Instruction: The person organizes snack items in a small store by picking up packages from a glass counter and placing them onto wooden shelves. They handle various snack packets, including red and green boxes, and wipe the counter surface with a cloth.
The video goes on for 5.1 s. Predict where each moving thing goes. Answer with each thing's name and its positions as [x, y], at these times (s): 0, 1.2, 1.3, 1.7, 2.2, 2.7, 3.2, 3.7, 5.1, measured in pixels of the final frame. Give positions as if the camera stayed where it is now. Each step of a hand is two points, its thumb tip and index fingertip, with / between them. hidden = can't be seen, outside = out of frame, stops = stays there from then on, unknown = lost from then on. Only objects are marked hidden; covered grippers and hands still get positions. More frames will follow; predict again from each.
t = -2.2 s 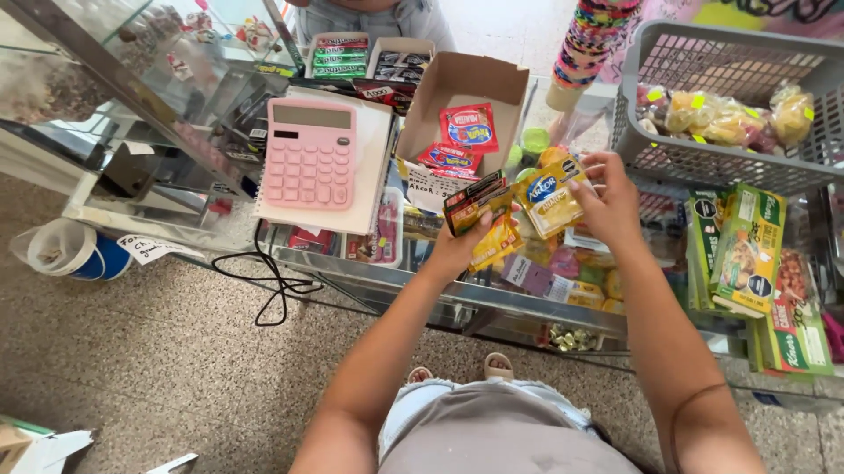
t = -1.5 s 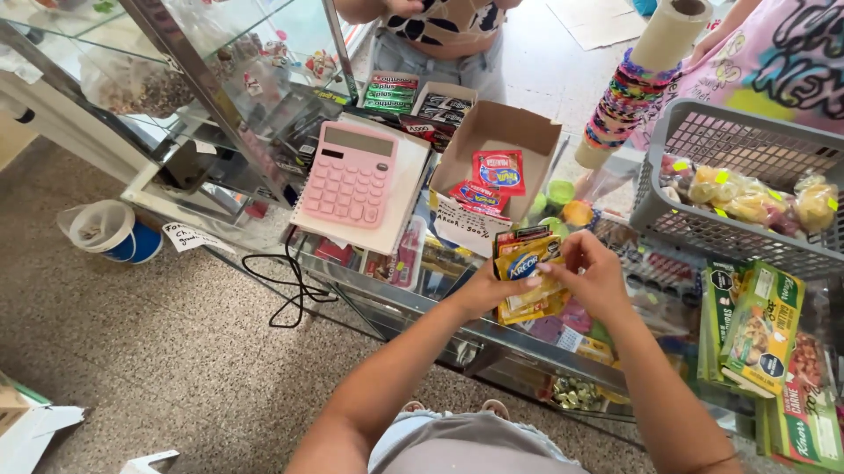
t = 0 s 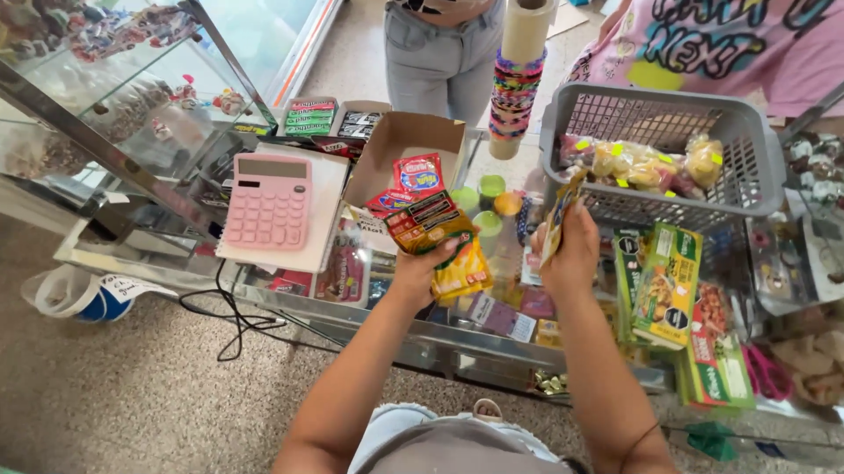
yellow Arcor packet: [559, 217] outside outside outside hidden hidden hidden hidden hidden
bunch of yellow and dark red sachets: [439, 244] outside outside outside hidden hidden hidden hidden hidden
left hand: [475, 250]/[454, 217] outside outside outside unknown
right hand: [573, 202]/[560, 223] outside outside outside unknown

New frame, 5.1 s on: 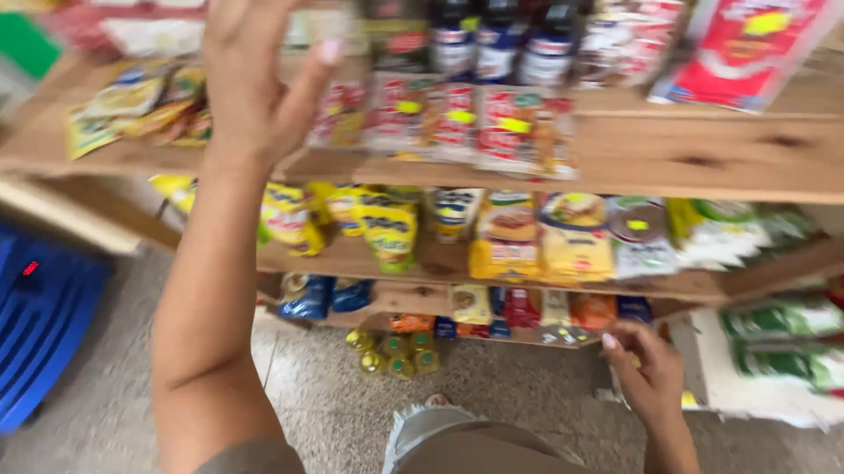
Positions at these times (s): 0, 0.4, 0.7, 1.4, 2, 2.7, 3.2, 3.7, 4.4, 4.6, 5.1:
left hand: [327, 43]/[315, 6] outside outside outside outside outside outside outside outside unknown
right hand: [615, 337]/[616, 332] outside outside outside outside outside outside outside unknown

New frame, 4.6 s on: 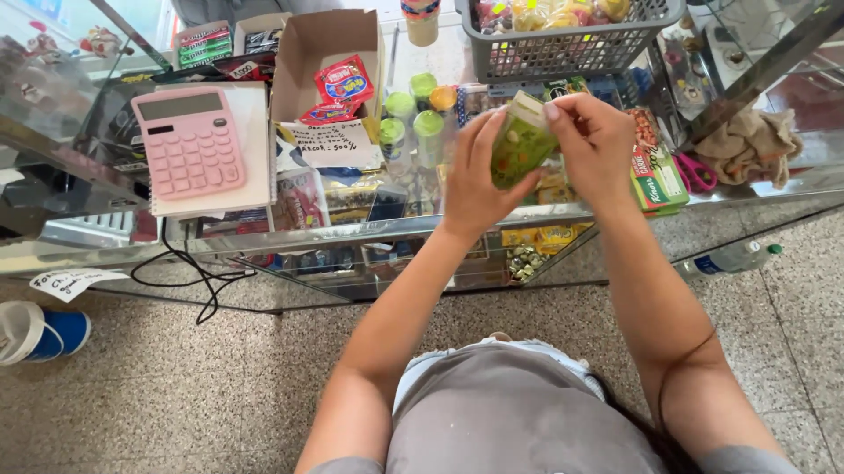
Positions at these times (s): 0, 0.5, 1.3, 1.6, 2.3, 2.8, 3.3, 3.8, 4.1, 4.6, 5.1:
yellow and green Knorr box: [522, 140] [502, 148] [504, 142] [503, 149] [501, 146] [477, 138] [464, 154] [475, 155] [472, 156] hidden hidden
green Knorr vegetable box: [567, 90] [567, 90] [567, 90] [567, 90] [574, 112] [540, 114] [460, 135] [473, 139] [469, 136] hidden hidden
green Knorr vegetable box: hidden hidden hidden hidden hidden [583, 130] [583, 130] [576, 125] [526, 120] [465, 128] [489, 148]
left hand: [542, 168]/[501, 112] [527, 172]/[494, 122] [528, 167]/[486, 107] [527, 166]/[503, 113] [514, 163]/[477, 111] [471, 133]/[469, 107] [447, 129]/[432, 98] [470, 132]/[450, 97] [465, 130]/[452, 97] [478, 128]/[438, 99] [486, 135]/[474, 97]
right hand: [551, 105]/[547, 115] [520, 121]/[514, 112] [530, 117]/[514, 121] [511, 143]/[505, 125] [554, 167]/[575, 130] [536, 166]/[535, 144] [511, 180]/[527, 145] [571, 162]/[565, 147] [536, 163]/[540, 152] [468, 175]/[480, 149] [482, 166]/[506, 106]

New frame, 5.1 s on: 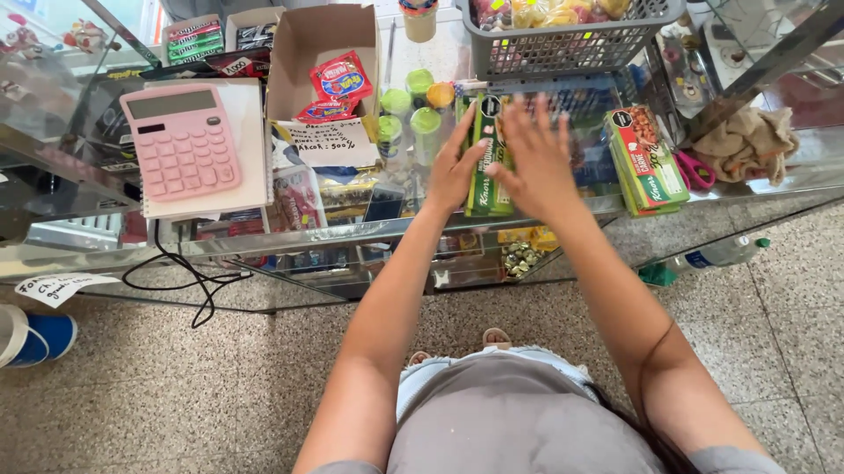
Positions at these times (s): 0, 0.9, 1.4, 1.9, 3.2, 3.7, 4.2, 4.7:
yellow and green Knorr box: hidden [491, 173] [491, 173] hidden hidden hidden hidden [493, 145]
green Knorr vegetable box: hidden [495, 152] [495, 152] [495, 152] [495, 152] [495, 152] [501, 146] [476, 144]
green Knorr vegetable box: [489, 151] [499, 142] [499, 136] [517, 156] [368, 198] [378, 195] stops
beige cloth: [749, 145] [743, 134] [832, 128] [581, 128] [581, 173] [590, 178] [531, 165] [560, 98]
left hand: [485, 139]/[474, 100] [491, 126]/[471, 108] [491, 177]/[449, 165] [507, 192]/[485, 138] [351, 237]/[324, 199] [446, 180]/[439, 194] [499, 196]/[472, 150] [466, 199]/[425, 166]
right hand: [483, 170]/[506, 110] [691, 153]/[758, 115] [818, 141]/[842, 123] [563, 151]/[582, 124] [627, 175]/[611, 154] [636, 176]/[607, 153] [513, 188]/[535, 148] [559, 104]/[593, 70]

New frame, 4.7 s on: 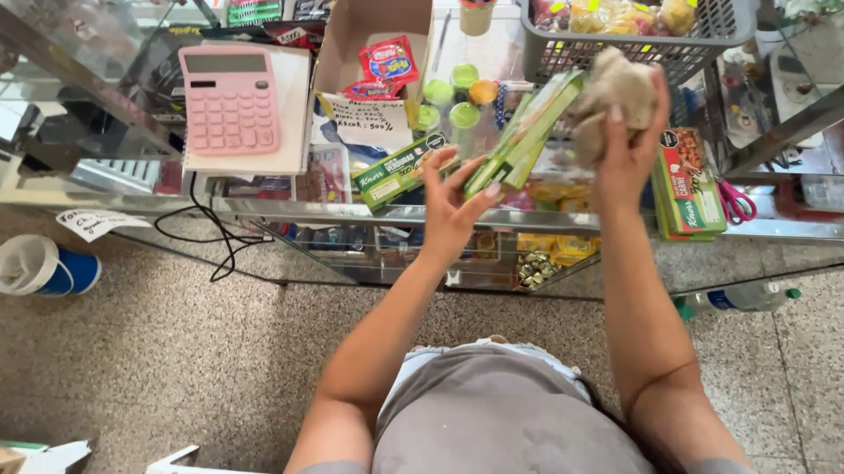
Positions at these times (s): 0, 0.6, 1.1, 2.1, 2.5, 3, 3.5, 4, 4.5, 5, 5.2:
yellow and green Knorr box: [534, 142] [524, 138] [524, 138] [549, 134] [492, 149] [481, 127] [397, 149] [413, 141] [394, 152] stops
green Knorr vegetable box: [522, 132] [421, 130] [395, 157] [395, 157] [395, 157] [395, 157] hidden hidden hidden hidden hidden
red and green Knorr box: [688, 180] [688, 180] [688, 180] [688, 180] [688, 180] [688, 180] [688, 180] [683, 162] [573, 139] [501, 176] [500, 167]
beige cloth: [613, 101] [515, 185] [591, 158] [622, 94] [511, 112] [544, 146] [629, 126] [681, 170] [597, 171] [516, 117] [509, 122]
left hand: [499, 192]/[461, 153] [420, 170]/[408, 132] [483, 197]/[465, 157] [502, 159]/[502, 152] [494, 161]/[488, 170] [431, 158]/[444, 162] [349, 159]/[345, 156] [447, 164]/[420, 141] [535, 175]/[547, 144] [461, 124]/[544, 128] [456, 126]/[536, 121]
right hand: [610, 109]/[652, 77] [506, 195]/[526, 155] [587, 166]/[615, 142] [631, 92]/[651, 83] [494, 134]/[513, 103] [539, 167]/[543, 134] [626, 143]/[650, 113] [638, 194]/[683, 165] [563, 190]/[597, 180] [490, 140]/[500, 124] [498, 151]/[501, 135]

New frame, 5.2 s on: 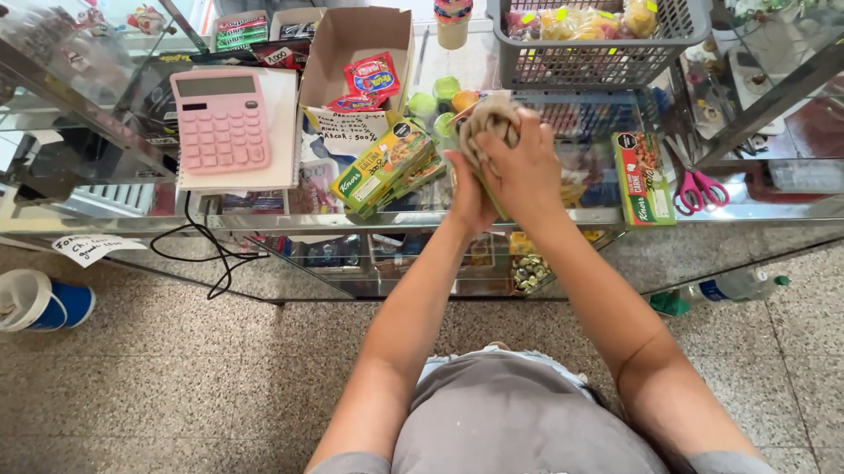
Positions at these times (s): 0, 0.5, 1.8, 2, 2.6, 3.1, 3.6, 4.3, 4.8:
red and green Knorr box: [485, 171] [487, 152] [377, 153] [377, 162] stops
red and green Knorr box: [644, 176] [644, 176] [644, 176] [629, 135] [573, 115] [508, 144] [529, 125] [533, 139] [346, 166]
beige cloth: [491, 129] [566, 177] [653, 154] [640, 162] [560, 160] [539, 123] [590, 171] [636, 70] [577, 149]
left hand: [441, 136]/[517, 127] [478, 147]/[485, 129] [375, 176]/[384, 147] [428, 191]/[435, 163] [507, 133]/[560, 142] [465, 135]/[521, 130] [519, 147]/[508, 129] [547, 176]/[542, 144] [469, 181]/[472, 173]
right hand: [483, 157]/[485, 142] [546, 193]/[551, 178] [596, 182]/[646, 152] [608, 182]/[635, 159] [528, 176]/[553, 163] [529, 141]/[525, 134] [569, 185]/[561, 171] [610, 85]/[620, 73] [579, 144]/[583, 123]

